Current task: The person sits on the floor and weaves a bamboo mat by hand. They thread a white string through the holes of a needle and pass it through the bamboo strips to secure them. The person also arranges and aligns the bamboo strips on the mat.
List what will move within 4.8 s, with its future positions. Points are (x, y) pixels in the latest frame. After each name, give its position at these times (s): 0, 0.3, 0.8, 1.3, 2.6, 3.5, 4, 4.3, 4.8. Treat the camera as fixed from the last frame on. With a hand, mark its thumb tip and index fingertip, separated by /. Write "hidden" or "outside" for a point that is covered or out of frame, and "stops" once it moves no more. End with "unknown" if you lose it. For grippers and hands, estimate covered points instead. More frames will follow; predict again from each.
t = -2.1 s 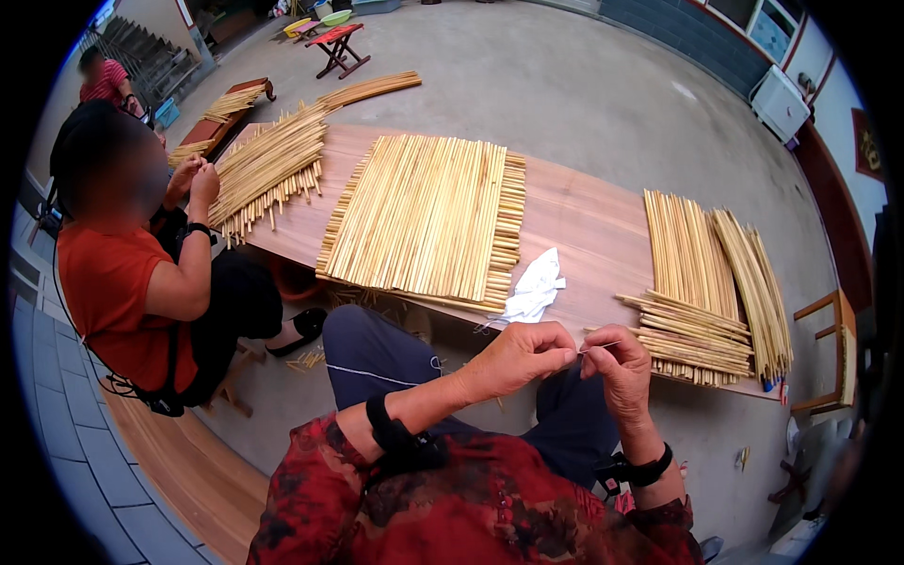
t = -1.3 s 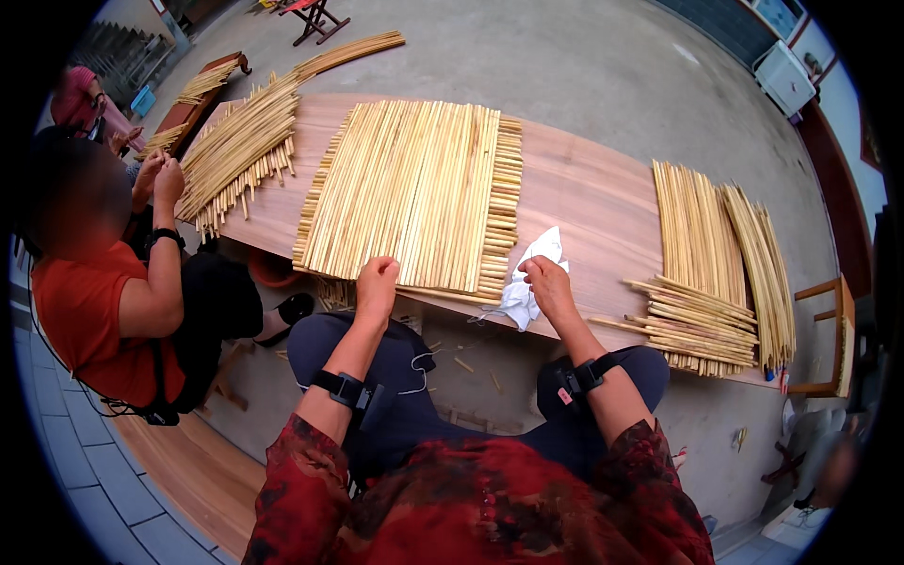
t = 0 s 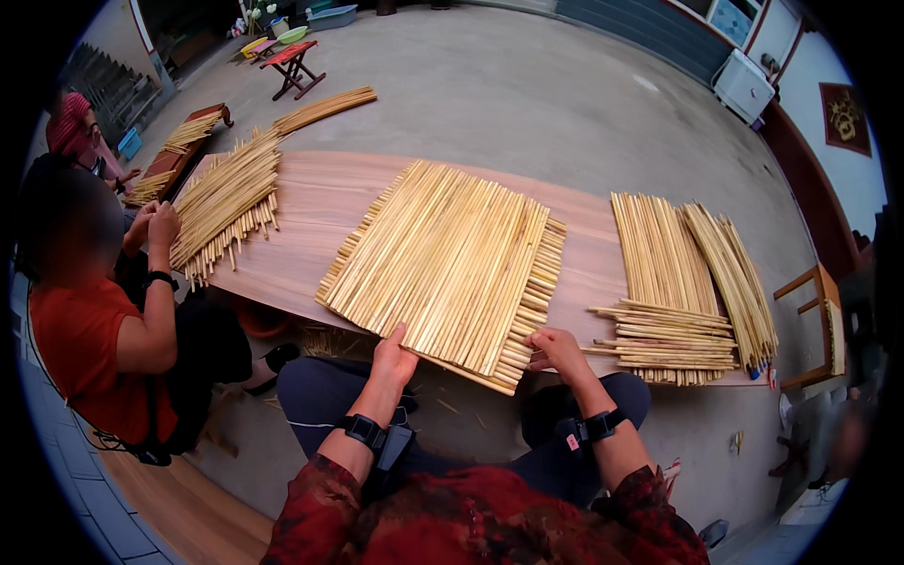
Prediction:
bamboo strip mat: (445, 268) (459, 275) (462, 259) (463, 263) (466, 275) (469, 268) stops
needle with white string: hidden (497, 274) (464, 273) (473, 268) hidden (555, 303) (546, 303) (541, 302) (533, 302)
left hand: (401, 322)/(404, 314) (418, 338)/(425, 338) (428, 328)/(419, 318) (460, 318)/(453, 284) (429, 370)/(450, 328) (483, 301)/(476, 267) (481, 308)/(475, 269) (495, 315)/(474, 268) (501, 315)/(477, 267)
right hand: (533, 336)/(528, 344) (506, 267)/(499, 277) (475, 257)/(467, 264) (495, 256)/(482, 259) (533, 368)/(524, 370) (557, 310)/(557, 307) (502, 289)/(498, 291) (503, 289)/(498, 291) (536, 305)/(534, 309)

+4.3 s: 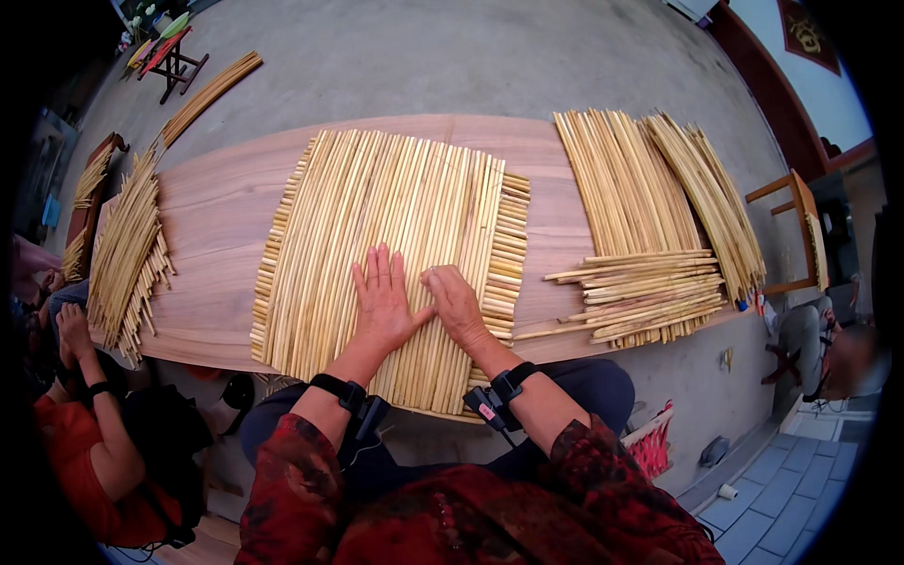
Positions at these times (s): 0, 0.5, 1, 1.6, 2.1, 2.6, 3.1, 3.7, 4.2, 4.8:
needle with white string: (485, 289) (475, 289) (478, 293) (465, 295) (452, 292) (441, 291) (440, 291) (431, 284) (418, 276) (413, 276)
right hand: (434, 278)/(429, 279) (480, 294)/(478, 296) (480, 314)/(483, 311) (472, 314)/(474, 309) (465, 310)/(467, 306) (454, 309)/(456, 302) (454, 306)/(455, 301) (444, 298)/(449, 292) (436, 292)/(438, 288) (429, 289)/(432, 284)

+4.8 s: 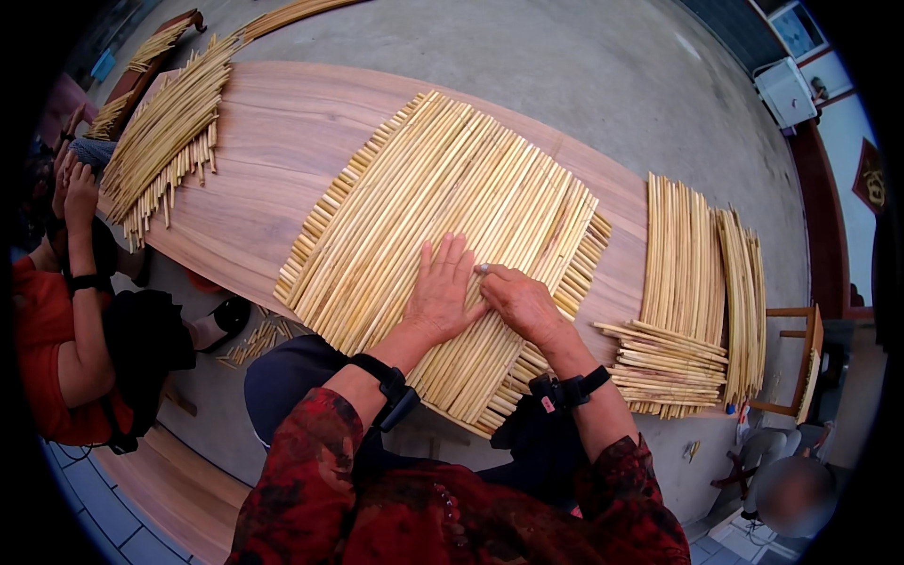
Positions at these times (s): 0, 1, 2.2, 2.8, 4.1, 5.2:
needle with white string: (476, 275) (469, 267) (471, 263) (467, 255) (452, 240) (433, 230)
left hand: (487, 303)/(468, 253) (461, 289)/(463, 273) (462, 287)/(467, 274) stops
right hand: (488, 294)/(491, 290) (487, 290)/(488, 287) (483, 282)/(484, 276) (478, 270)/(478, 263) (463, 248)/(464, 244) (445, 241)/(452, 238)

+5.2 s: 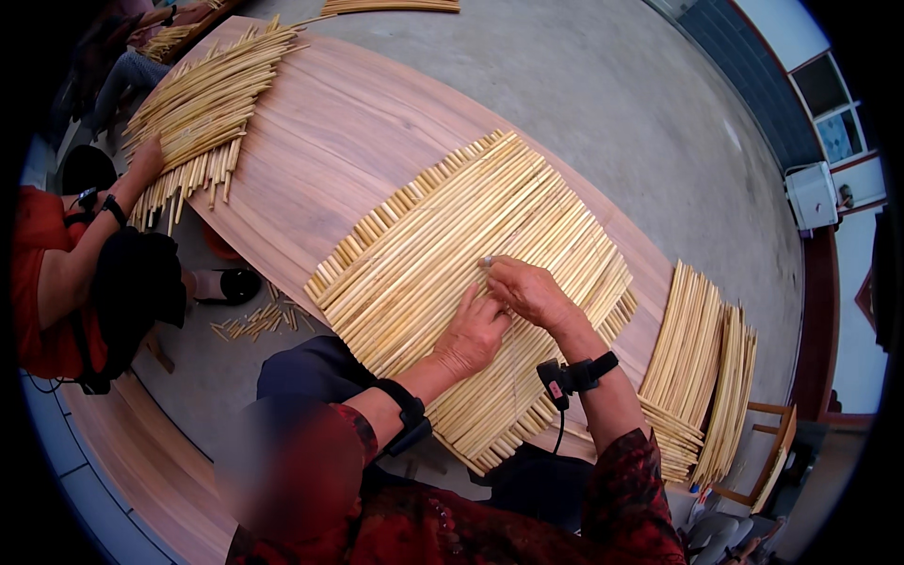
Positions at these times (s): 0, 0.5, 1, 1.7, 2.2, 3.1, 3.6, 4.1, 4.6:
needle with white string: (483, 270) (477, 263) (468, 261) (460, 253) (452, 247) (438, 234) (436, 234) (425, 220) (509, 251)
right hand: (493, 284)/(499, 282) (487, 279)/(494, 278) (479, 278)/(484, 276) (472, 269)/(477, 270) (467, 266)/(473, 266) (450, 252)/(456, 253) (449, 250)/(449, 250) (435, 240)/(437, 241) (514, 257)/(505, 257)

